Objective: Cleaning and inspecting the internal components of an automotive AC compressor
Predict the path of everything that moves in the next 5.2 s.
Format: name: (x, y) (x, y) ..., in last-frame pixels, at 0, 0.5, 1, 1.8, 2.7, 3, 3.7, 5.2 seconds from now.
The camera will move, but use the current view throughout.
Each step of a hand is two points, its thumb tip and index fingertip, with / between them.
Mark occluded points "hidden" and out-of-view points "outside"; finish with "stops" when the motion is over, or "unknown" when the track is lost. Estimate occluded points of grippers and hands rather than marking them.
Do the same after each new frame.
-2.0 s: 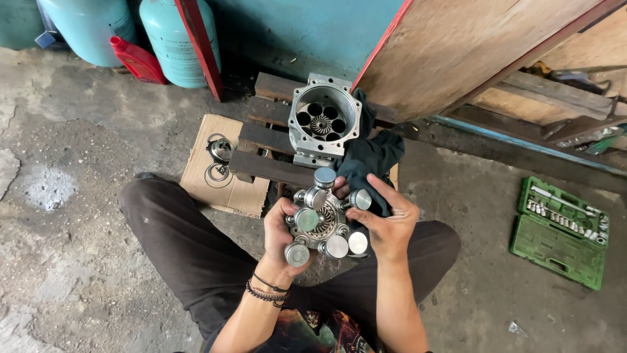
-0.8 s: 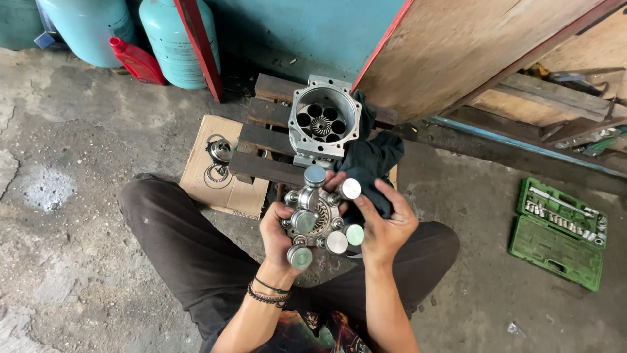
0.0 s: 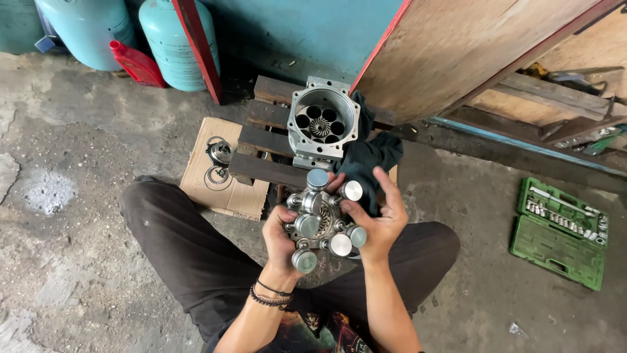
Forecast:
metal wobble plate with pistons: (320, 222) (320, 221) (325, 229) (329, 238) (328, 237) (325, 236) (328, 236) (324, 244)
left hand: (293, 211)/(303, 205) (298, 202)/(298, 209) (301, 202)/(304, 206) (310, 204)/(322, 206) (315, 209)/(329, 209) (311, 208)/(328, 205) (314, 212)/(330, 205) (312, 211)/(324, 211)
right hand: (334, 205)/(374, 171) (336, 205)/(375, 170) (372, 192)/(384, 149) (346, 220)/(352, 177) (335, 217)/(347, 165) (360, 200)/(371, 175) (353, 207)/(368, 195) (357, 211)/(343, 165)

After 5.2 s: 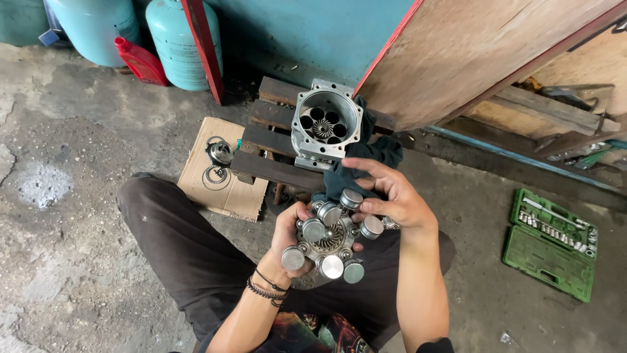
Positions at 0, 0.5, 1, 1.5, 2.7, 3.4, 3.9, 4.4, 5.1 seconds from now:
left hand: (316, 205)/(327, 205) (316, 206)/(327, 207) (314, 203)/(337, 201) (314, 198)/(328, 198) (315, 215)/(329, 208) (329, 211)/(346, 214) (327, 219)/(346, 207) (325, 222)/(338, 196) (325, 224)/(345, 214)
right hand: (359, 207)/(346, 162) (341, 213)/(343, 172) (352, 203)/(358, 172) (340, 206)/(343, 163) (347, 218)/(330, 203) (354, 222)/(349, 178) (348, 211)/(344, 203) (344, 204)/(334, 193) (349, 212)/(333, 205)

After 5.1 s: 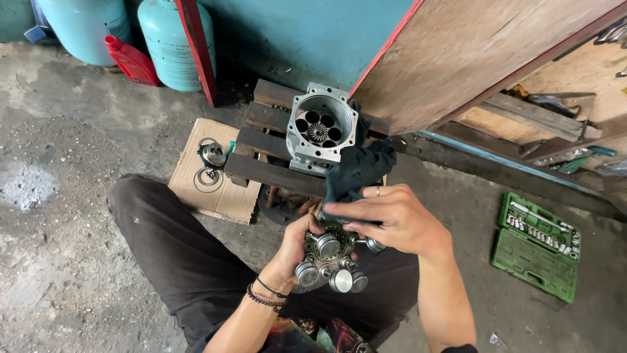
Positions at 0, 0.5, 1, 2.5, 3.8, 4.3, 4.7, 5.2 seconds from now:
metal wobble plate with pistons: (330, 249) (329, 248) (328, 245) (322, 238) (307, 220) (307, 226) (307, 221) (306, 215)
dark green rag: (360, 167) (359, 164) (358, 163) (363, 162) (364, 185) (363, 176) stops
left hand: (321, 228)/(341, 219) (320, 221)/(342, 220) (324, 218)/(342, 221) (305, 217)/(318, 213) (250, 196)/(312, 173) (273, 195)/(304, 177) stops
right hand: (345, 217)/(330, 210) (337, 228)/(331, 203) (336, 224)/(335, 200) (326, 215)/(325, 180) (386, 235)/(399, 219) (341, 241)/(337, 215) (349, 223)/(332, 207) (361, 228)/(364, 191)

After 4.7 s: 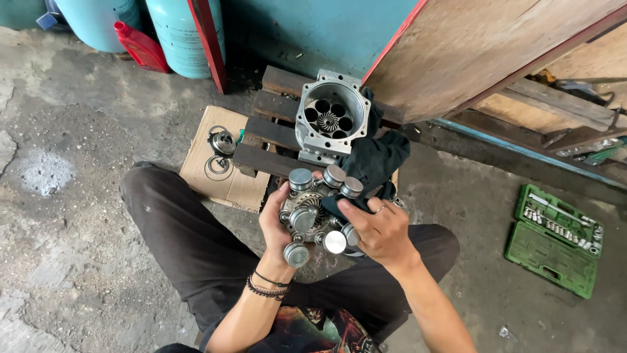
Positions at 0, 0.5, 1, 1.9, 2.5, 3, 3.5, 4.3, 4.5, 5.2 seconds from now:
metal wobble plate with pistons: (313, 212) (313, 206) (305, 201) (315, 197) (311, 198) (303, 197) (316, 198) (305, 197) (314, 197) (306, 198)
left hand: (279, 183)/(311, 170) (282, 182)/(311, 168) (262, 192)/(293, 165) (250, 204)/(290, 170) (272, 165)/(329, 153) (256, 182)/(299, 154) (269, 180)/(310, 152) (267, 190)/(304, 161) (270, 191)/(304, 160) (278, 191)/(301, 162)
right hand: (357, 215)/(340, 198) (369, 221)/(373, 182) (326, 248)/(340, 229) (333, 230)/(348, 219) (350, 214)/(360, 204) (318, 241)/(325, 229) (317, 237)/(319, 227) (324, 240)/(318, 227) (317, 237)/(312, 222) (320, 239)/(325, 220)

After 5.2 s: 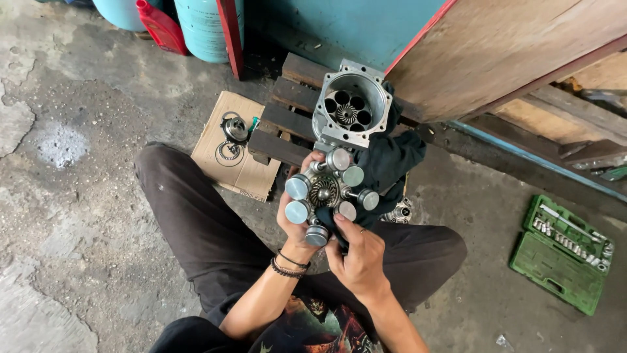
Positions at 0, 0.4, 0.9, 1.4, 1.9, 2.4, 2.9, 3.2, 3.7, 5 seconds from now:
metal wobble plate with pistons: (324, 192) (336, 191) (330, 190) (321, 189) (319, 191) (322, 197) (323, 198) (327, 198) (325, 200) (337, 216)
dark green rag: (389, 162) (393, 163) (393, 164) (391, 163) (383, 178) (393, 163) (392, 164) (394, 164) (388, 170) (392, 156)
left hand: (296, 184)/(322, 155) (310, 182)/(336, 161) (327, 195)/(324, 167) (303, 181)/(322, 152) (279, 166)/(326, 144) (294, 171)/(338, 152) (297, 169)/(336, 156) (300, 168)/(343, 157) (298, 159)/(348, 165) (320, 164)/(352, 186)
right hand: (334, 234)/(341, 216) (327, 233)/(345, 199) (331, 234)/(336, 197) (331, 236)/(331, 203) (394, 233)/(421, 206) (366, 218)/(378, 171) (373, 207)/(347, 170) (378, 221)/(359, 186) (405, 187)/(428, 126) (390, 241)/(349, 168)

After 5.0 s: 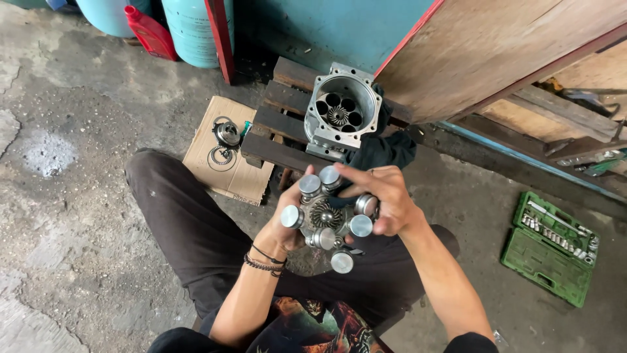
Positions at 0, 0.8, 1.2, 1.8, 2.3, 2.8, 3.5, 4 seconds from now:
metal wobble plate with pistons: (327, 216) (329, 218) (330, 221) (328, 217) (336, 227) (334, 221) (317, 202) (310, 194)
dark green rag: (380, 155) (381, 154) (381, 157) (382, 155) (381, 156) (378, 159) (373, 167) (376, 163)
left hand: (309, 163)/(342, 185) (316, 165)/(346, 189) (317, 168)/(349, 189) (315, 165)/(341, 190) (324, 166)/(355, 199) (318, 165)/(350, 197) (281, 154)/(334, 163) (269, 166)/(306, 155)
right hand: (380, 238)/(339, 167) (406, 213)/(341, 157) (426, 212)/(348, 166) (421, 214)/(350, 157) (404, 232)/(347, 174) (421, 245)/(370, 181) (443, 204)/(408, 148) (390, 227)/(373, 175)

